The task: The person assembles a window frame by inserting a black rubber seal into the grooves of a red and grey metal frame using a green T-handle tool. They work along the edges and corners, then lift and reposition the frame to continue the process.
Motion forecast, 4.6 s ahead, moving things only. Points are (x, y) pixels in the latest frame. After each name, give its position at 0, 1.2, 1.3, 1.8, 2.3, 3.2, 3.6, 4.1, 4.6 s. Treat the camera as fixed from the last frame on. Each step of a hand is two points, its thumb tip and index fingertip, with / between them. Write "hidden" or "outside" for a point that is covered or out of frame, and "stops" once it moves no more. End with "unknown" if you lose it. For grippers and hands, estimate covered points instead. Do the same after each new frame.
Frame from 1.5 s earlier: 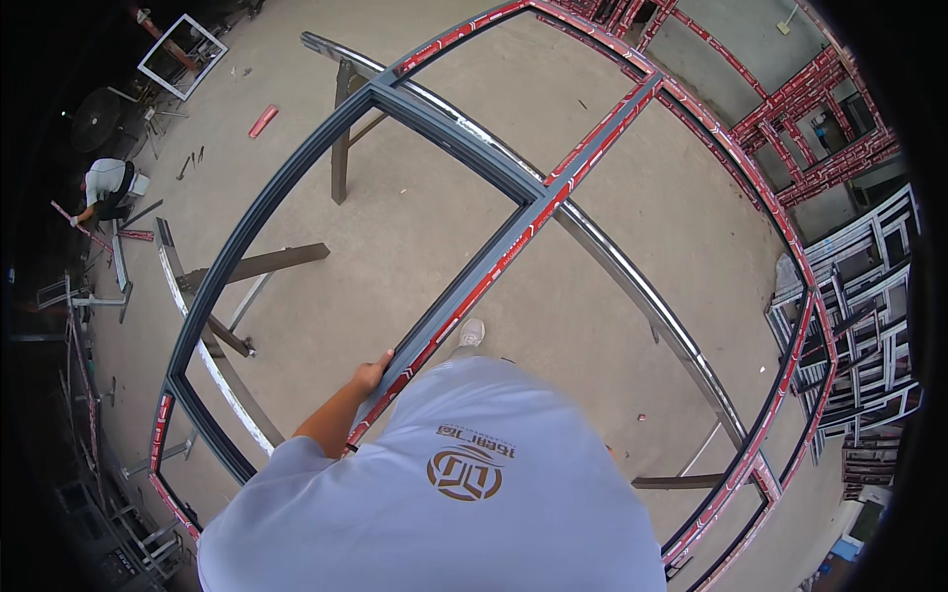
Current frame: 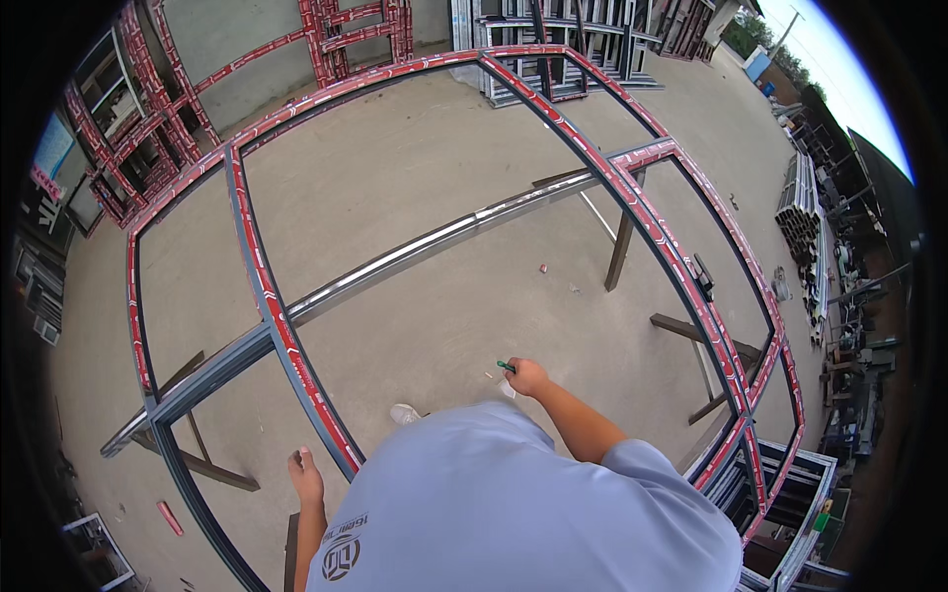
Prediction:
green T-handle tool: (507, 367) (633, 217) (594, 220) (617, 149) (618, 146) (627, 150) (625, 152) (626, 155) (628, 159)
left hand: (306, 449)/(300, 452) (457, 336)/(441, 327) (458, 325)/(445, 317) (445, 285)/(432, 281) (480, 199)/(468, 196) (562, 154)/(560, 146) (563, 155)/(555, 149) stops
right hand: (506, 373)/(509, 370) (642, 245)/(629, 248) (615, 238)/(603, 244) (612, 165)/(601, 170) (622, 158)/(618, 164) (630, 159)/(631, 156) (629, 162)/(630, 159) (630, 162)/(631, 163) (633, 168)/(634, 169)

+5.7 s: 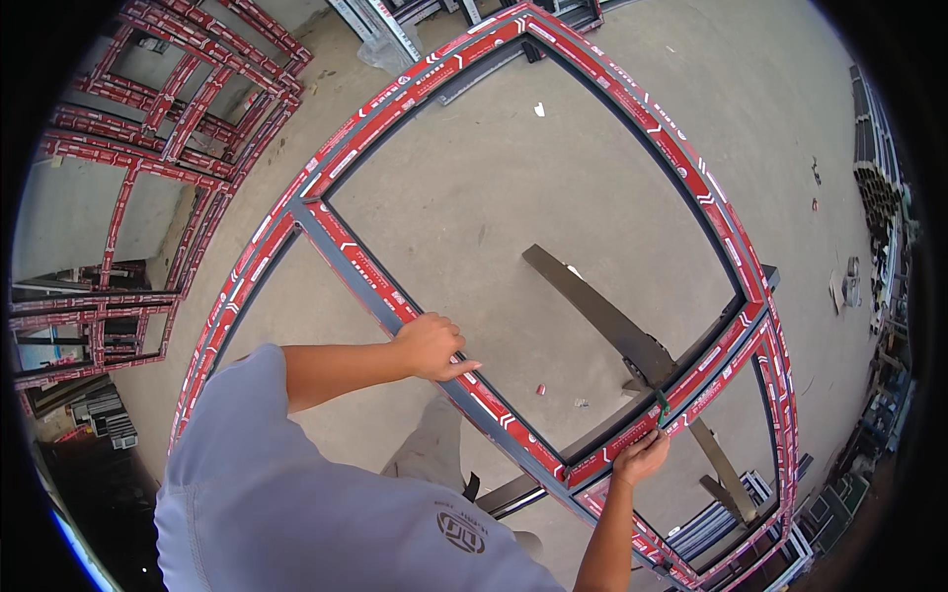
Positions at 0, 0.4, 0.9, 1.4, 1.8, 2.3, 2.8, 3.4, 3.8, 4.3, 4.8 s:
green T-handle tool: (661, 403) (646, 410) (643, 406) (652, 394) (503, 467) (427, 506) (395, 451) (399, 309) (396, 231) (394, 291) (437, 330)
left hand: (474, 369)/(445, 354) (453, 368)/(431, 353) (452, 363)/(431, 347) (464, 352)/(433, 335) (480, 336)/(457, 316) (353, 426)/(357, 417) (274, 387)/(273, 376) (240, 351)/(215, 326) (246, 350)/(215, 323) stops
right hand: (654, 432)/(655, 430) (640, 436)/(642, 433) (635, 432)/(642, 428) (639, 425)/(643, 423) (502, 495)/(503, 493) (415, 531)/(410, 518) (373, 470)/(375, 458) (391, 340)/(395, 336) (402, 268)/(402, 264) (391, 319)/(398, 313) (435, 344)/(450, 348)

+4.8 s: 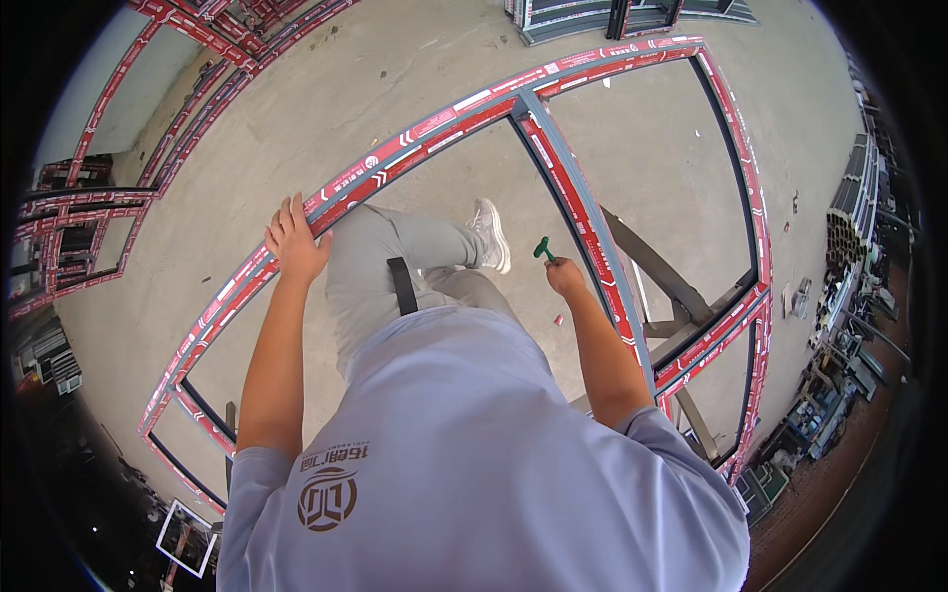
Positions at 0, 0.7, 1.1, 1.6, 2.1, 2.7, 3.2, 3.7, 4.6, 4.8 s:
green T-handle tool: (544, 249) (531, 282) (534, 279) (550, 269) (551, 257) (471, 259) (483, 251) (519, 221) (531, 259) (500, 256)
small grey scrap of tape: hidden (507, 284) (508, 279) (532, 268) (523, 240) (512, 207) stops
left hand: (327, 235)/(296, 195) (312, 249)/(278, 198) (306, 254)/(276, 198) (307, 252)/(275, 198) (309, 250)/(276, 198) (311, 250)/(276, 197) (312, 251)/(277, 198) (312, 251)/(277, 197) (318, 247)/(283, 196) (325, 243)/(286, 194)
right hand: (545, 261)/(549, 267) (521, 277)/(513, 290) (518, 276)/(513, 289) (543, 268)/(540, 271) (538, 264)/(540, 265) (482, 278)/(478, 272) (489, 268)/(487, 268) (510, 241)/(509, 244) (528, 266)/(535, 275) (503, 271)/(510, 272)

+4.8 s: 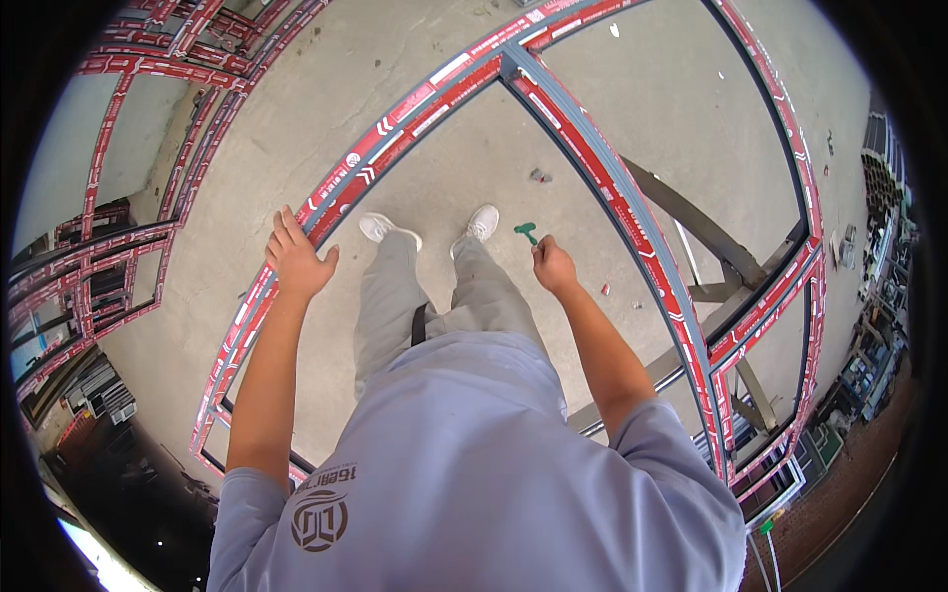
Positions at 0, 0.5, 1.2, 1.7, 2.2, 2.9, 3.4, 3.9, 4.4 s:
green T-handle tool: (527, 232) (402, 325) (335, 374) (318, 223) hidden hidden hidden hidden hidden
left hand: (333, 250)/(283, 209) (392, 325)/(394, 310) (321, 360)/(331, 357) (341, 224)/(325, 219) (401, 174)/(373, 165) (390, 177)/(356, 172) (382, 171)/(357, 148) (400, 170)/(367, 156) (396, 184)/(391, 192)
right hand: (533, 249)/(540, 249) (410, 317)/(413, 314) (601, 124)/(624, 108) (587, 174)/(612, 129) (574, 187)/(602, 144) (558, 182)/(585, 145) (554, 167)/(583, 148) (563, 172)/(605, 168) (553, 194)/(600, 173)

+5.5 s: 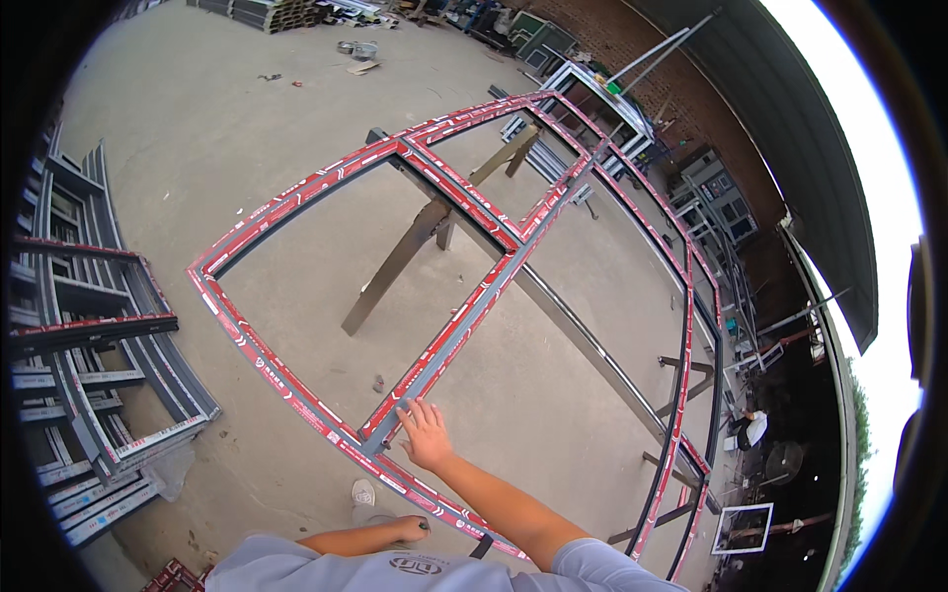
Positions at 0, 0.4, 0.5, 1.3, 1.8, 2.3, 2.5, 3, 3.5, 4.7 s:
left hand: (430, 535)/(426, 533) (420, 546)/(413, 542) (433, 548)/(426, 545) (460, 591)/(476, 579) (466, 571)/(473, 560) (492, 566)/(496, 556) (496, 585)/(498, 576) outside outside (325, 549)/(319, 538)
right hand: (403, 444)/(399, 411) (454, 546)/(466, 535) (450, 564)/(460, 553) outside outside outside outside outside outside outside/(491, 591)

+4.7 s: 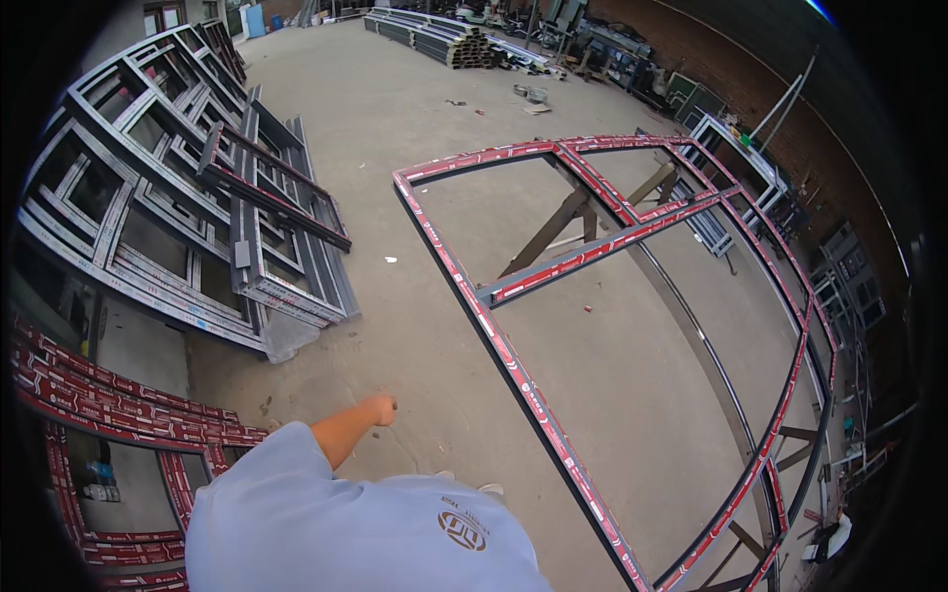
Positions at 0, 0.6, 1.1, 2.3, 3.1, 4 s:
left hand: (391, 414)/(392, 408) (389, 421)/(409, 438) (368, 347)/(368, 359) (293, 340)/(295, 349) (284, 298)/(304, 315) (305, 275)/(307, 300)
right hand: (522, 537)/(516, 536) (487, 393)/(490, 385) (452, 343)/(454, 330) (388, 248)/(393, 251) (387, 262)/(395, 266) (368, 229)/(374, 233)

